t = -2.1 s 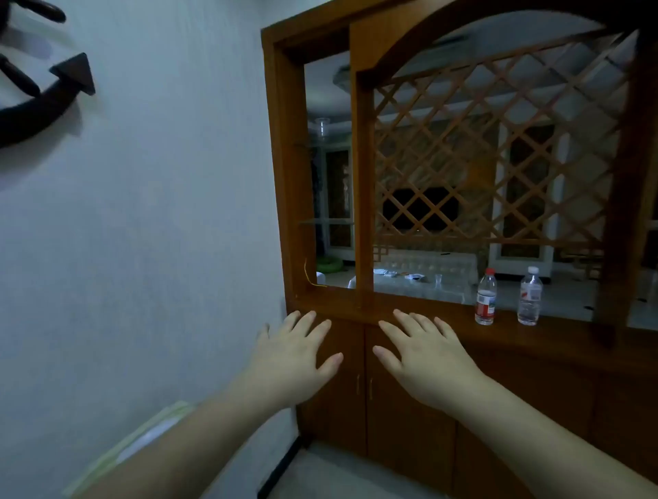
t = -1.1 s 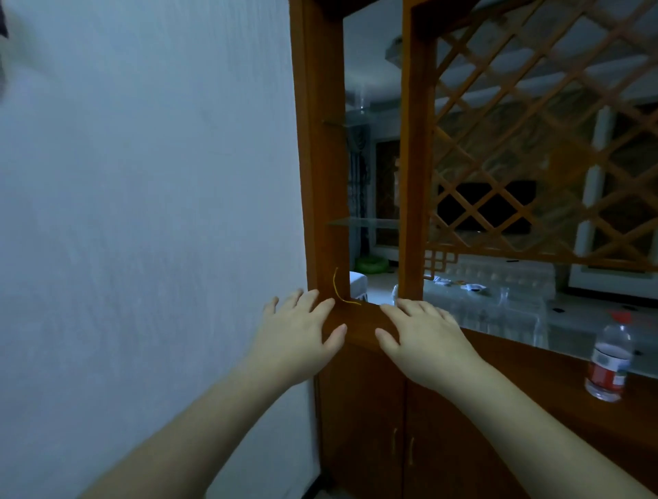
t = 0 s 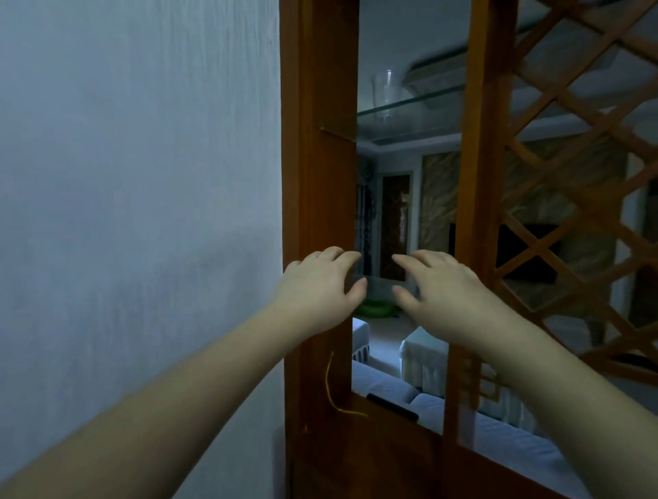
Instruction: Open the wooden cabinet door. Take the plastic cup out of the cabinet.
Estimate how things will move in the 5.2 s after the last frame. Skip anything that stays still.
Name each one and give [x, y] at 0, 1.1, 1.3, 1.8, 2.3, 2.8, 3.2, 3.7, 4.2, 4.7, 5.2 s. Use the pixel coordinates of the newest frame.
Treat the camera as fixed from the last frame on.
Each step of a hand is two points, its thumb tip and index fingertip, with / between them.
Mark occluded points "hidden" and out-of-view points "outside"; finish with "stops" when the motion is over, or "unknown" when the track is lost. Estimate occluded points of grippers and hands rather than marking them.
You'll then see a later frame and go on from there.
clear plastic cup: [387, 94] [387, 94] [387, 94] [387, 94] [383, 95] [383, 96] [379, 75] [333, 79] [331, 135] [396, 184] [572, 263]
left hand: [366, 275]/[359, 247] [342, 138]/[343, 121] [347, 122]/[345, 99] [375, 101]/[362, 76] [379, 106]/[364, 83] [372, 110]/[357, 86] [349, 86]/[336, 80] [313, 95]/[327, 98] [318, 151]/[334, 150] [374, 198]/[392, 198] [516, 265]/[559, 285]
right hand: [389, 282]/[390, 247] [342, 143]/[348, 120] [354, 119]/[355, 94] [381, 81]/[407, 63] [362, 81]/[396, 77] [355, 86]/[384, 91] [353, 64]/[382, 70] [310, 66]/[334, 66] [307, 119]/[317, 135] [373, 156]/[391, 166] [562, 225]/[554, 234]

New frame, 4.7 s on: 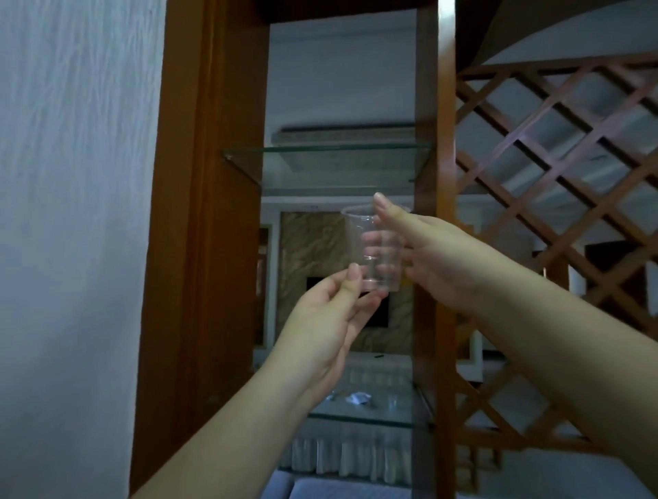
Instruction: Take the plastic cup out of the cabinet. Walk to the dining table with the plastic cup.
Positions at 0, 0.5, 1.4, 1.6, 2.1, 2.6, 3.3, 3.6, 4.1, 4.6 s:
clear plastic cup: [375, 248] outside outside outside hidden hidden hidden hidden hidden hidden
left hand: [358, 268]/[374, 269] [576, 372]/[615, 393] outside outside unknown
right hand: [371, 205]/[363, 222] outside/[613, 329] outside outside unknown

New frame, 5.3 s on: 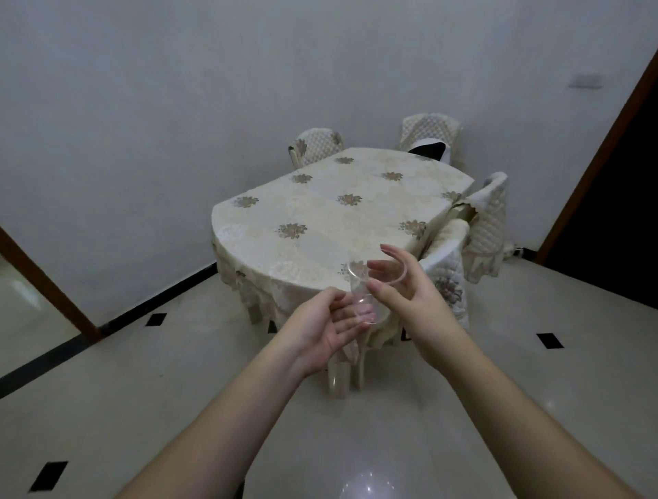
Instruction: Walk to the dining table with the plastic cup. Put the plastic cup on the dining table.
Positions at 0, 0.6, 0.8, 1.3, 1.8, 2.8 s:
clear plastic cup: [374, 289] [383, 224] [367, 218] [363, 218] [378, 229] [371, 238]
left hand: [346, 296]/[364, 301] [368, 226]/[381, 233] [353, 220]/[363, 228] [354, 219]/[360, 227] [371, 229]/[374, 236] [361, 237]/[363, 239]
right hand: [366, 284]/[377, 249] [377, 220]/[386, 198] [362, 214]/[369, 196] [355, 213]/[366, 199] [371, 228]/[381, 220] [365, 235]/[375, 226]

